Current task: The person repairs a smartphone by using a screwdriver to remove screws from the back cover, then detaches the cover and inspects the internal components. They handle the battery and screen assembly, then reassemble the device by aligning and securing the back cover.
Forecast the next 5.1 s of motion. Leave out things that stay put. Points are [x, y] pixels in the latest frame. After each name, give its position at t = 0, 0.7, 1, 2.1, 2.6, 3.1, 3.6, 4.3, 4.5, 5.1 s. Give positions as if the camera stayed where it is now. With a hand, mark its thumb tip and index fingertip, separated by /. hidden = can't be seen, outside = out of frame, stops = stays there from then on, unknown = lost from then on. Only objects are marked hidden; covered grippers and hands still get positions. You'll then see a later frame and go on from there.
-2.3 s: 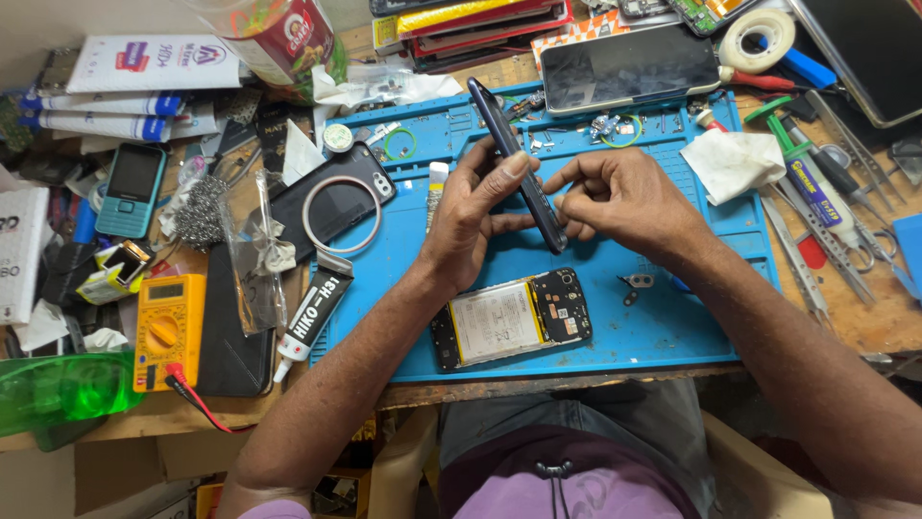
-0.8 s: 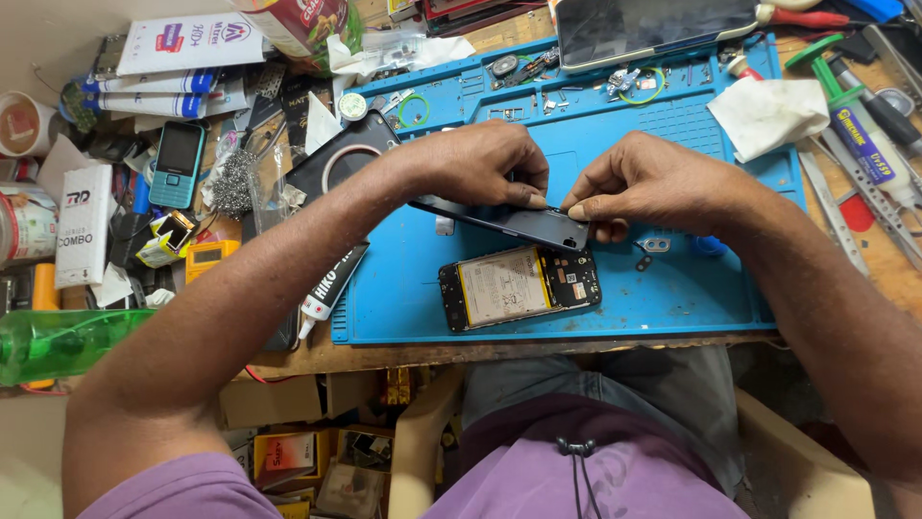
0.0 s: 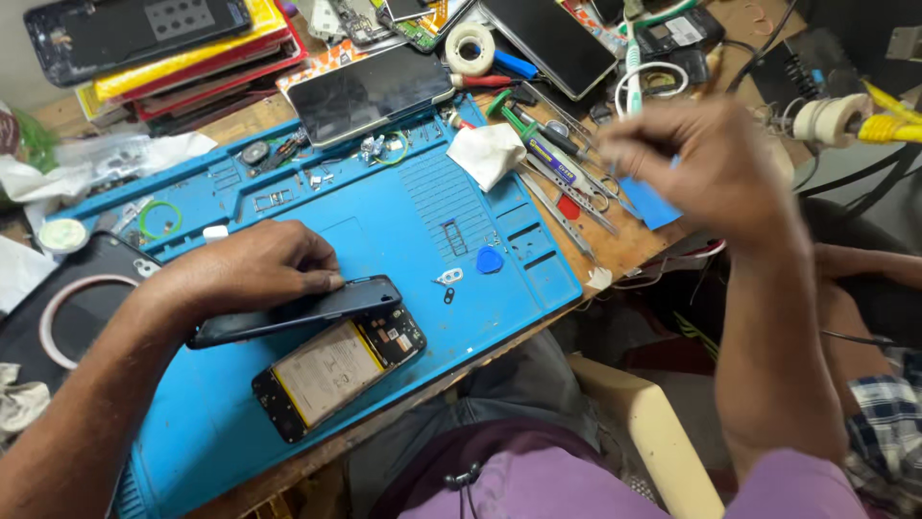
dark phone back cover: [295, 311] [334, 322] [340, 318] [329, 323] stops
metal tweezers: [575, 195] [584, 242] [589, 266] [407, 247] [408, 251] [408, 253] [406, 256] [407, 252] [406, 253] [409, 261]
left hand: [342, 285]/[331, 288] [337, 298]/[333, 297] [340, 296]/[336, 291] [329, 300]/[325, 301] [330, 299]/[324, 300] [329, 299]/[322, 300] [328, 298]/[323, 299] [326, 297]/[324, 298] [328, 297]/[323, 298] [318, 304]/[321, 300]
right hand: [605, 147]/[600, 131] [606, 268]/[585, 226] [548, 250]/[541, 218] [376, 285]/[357, 274] [378, 286]/[359, 276] stops

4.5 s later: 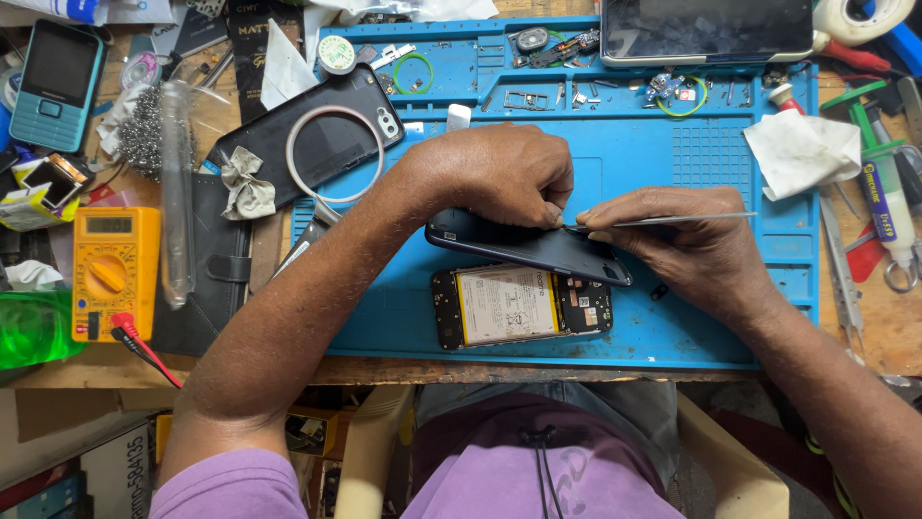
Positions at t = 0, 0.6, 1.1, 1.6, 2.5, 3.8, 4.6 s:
metal tweezers: [661, 219] [661, 230] [650, 228] [647, 230] [652, 229] [621, 229] [642, 212]
left hand: [544, 223]/[535, 220] [537, 225]/[535, 222] [529, 223]/[542, 220] [526, 222]/[544, 206] [520, 219]/[542, 207] [499, 221]/[508, 219] [502, 220]/[507, 217]
right hand: [607, 236]/[594, 218] [604, 242]/[595, 227] [594, 240]/[580, 225] [591, 238]/[579, 224] [593, 238]/[582, 225] [564, 241]/[552, 225] [574, 228]/[564, 211]

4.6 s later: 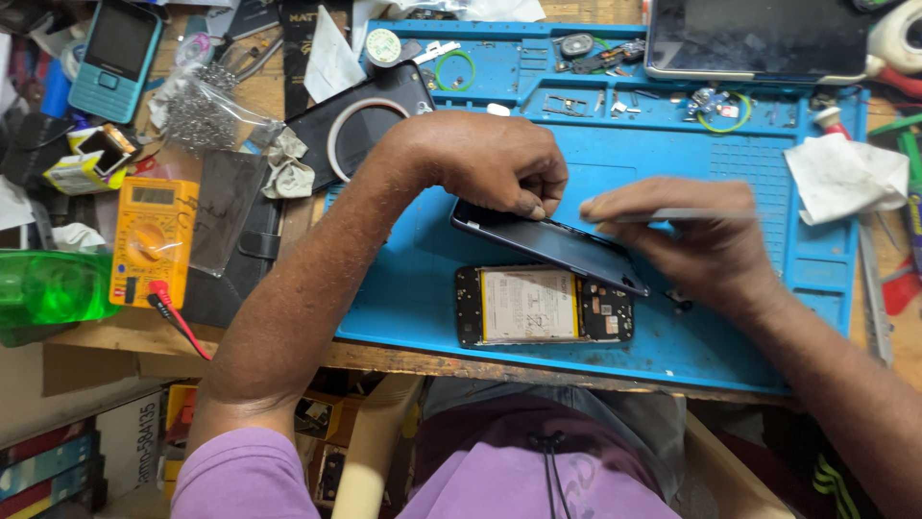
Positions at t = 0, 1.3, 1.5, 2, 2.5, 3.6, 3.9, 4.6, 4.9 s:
dark phone back cover: [550, 248] [685, 238] [673, 285] [599, 176] [611, 194] [626, 255] [627, 254] [618, 259] [618, 261]
metal tweezers: [674, 215] [804, 183] [760, 211] [822, 301] [689, 321] [849, 186] [743, 191] [724, 198] [708, 189]
left hand: [528, 216]/[532, 213] [660, 73]/[668, 63] [660, 206]/[651, 195] [539, 121]/[553, 124] [550, 143]/[568, 144] [558, 216]/[554, 217] [552, 215]/[547, 217] [552, 219]/[550, 212] [557, 220]/[554, 211]
right hand: [603, 227]/[594, 210] [752, 234]/[729, 215] [730, 262]/[705, 240] [785, 299]/[783, 280] [698, 337]/[694, 317] [760, 236]/[757, 220] [686, 219]/[684, 198] [727, 215]/[735, 196] [675, 208]/[688, 194]

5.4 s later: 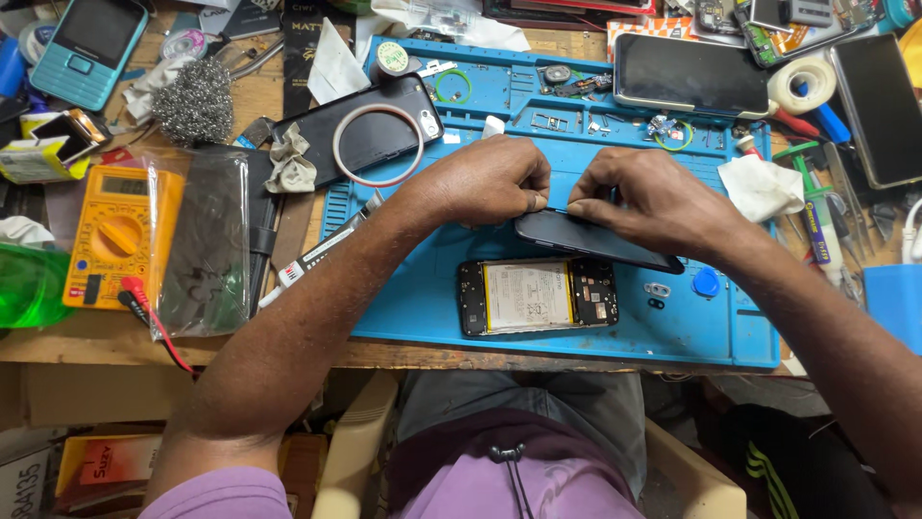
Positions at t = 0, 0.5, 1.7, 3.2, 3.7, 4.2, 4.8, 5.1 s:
dark phone back cover: [599, 241] [598, 239] [596, 244] [594, 249] [595, 249] [595, 249] [593, 250] [607, 198]
left hand: [539, 206]/[531, 206] [538, 203]/[527, 206] [537, 212]/[530, 210] [535, 216]/[528, 214] [534, 216]/[527, 214] [534, 216]/[527, 215] [533, 212]/[523, 218] [545, 60]/[559, 145]
right hand: [576, 213]/[582, 203] [563, 210]/[563, 201] [567, 214]/[561, 204] [572, 224]/[561, 215] [569, 225]/[563, 215] [565, 225]/[562, 214] [564, 223]/[560, 214] [585, 166]/[578, 165]

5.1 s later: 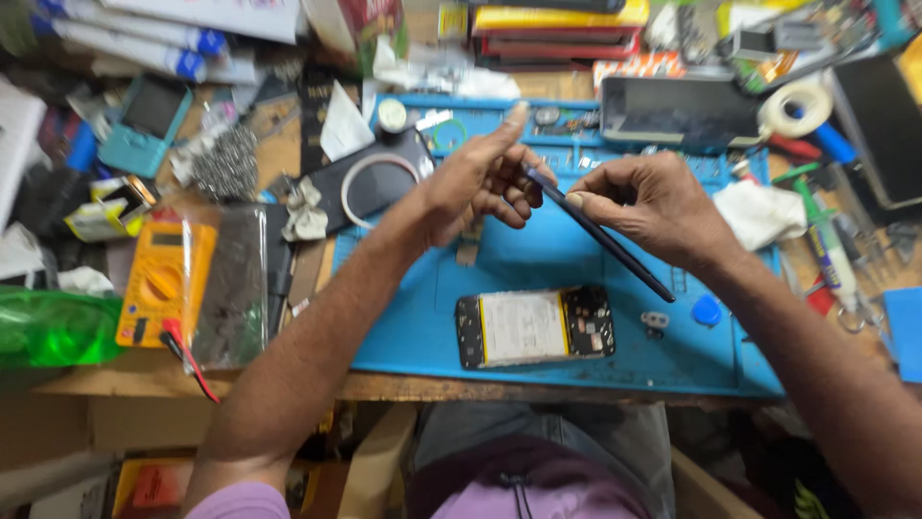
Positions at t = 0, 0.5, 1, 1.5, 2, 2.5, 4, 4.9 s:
dark phone back cover: [598, 232] [582, 189] [582, 199] [585, 203] [584, 203] [580, 198] [566, 180] [568, 190]
metal tweezers: hidden [727, 246] [727, 246] [727, 246] [727, 246] [727, 246] [651, 198] [681, 138]
left hand: [524, 113]/[548, 186] [612, 216]/[591, 154] [604, 228]/[581, 145] [608, 239]/[581, 145] [609, 237]/[583, 145] [602, 229]/[584, 148] [578, 193]/[567, 159] [582, 208]/[570, 160]
right hand: [576, 203]/[571, 201] [591, 162]/[585, 167] [590, 168]/[584, 172] [589, 171]/[586, 174] [590, 171]/[585, 174] [590, 169]/[584, 173] [653, 216]/[642, 187] [631, 154]/[664, 138]

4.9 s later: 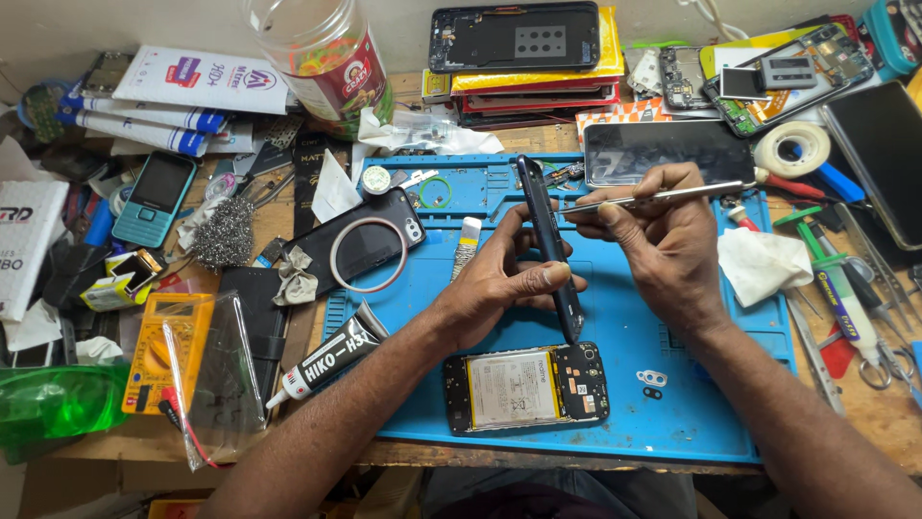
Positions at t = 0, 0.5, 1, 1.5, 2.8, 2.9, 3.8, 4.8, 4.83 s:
metal tweezers: [651, 198] [638, 211] [636, 215] [638, 209] [631, 206] [632, 204] [630, 205] [647, 193] [637, 203]
right hand: [609, 209]/[641, 192] [594, 222]/[611, 206] [592, 223]/[610, 210] [596, 219]/[614, 202] [590, 217]/[607, 200] [589, 216]/[606, 201] [590, 218]/[607, 200] [611, 210]/[612, 198] [604, 217]/[603, 204]

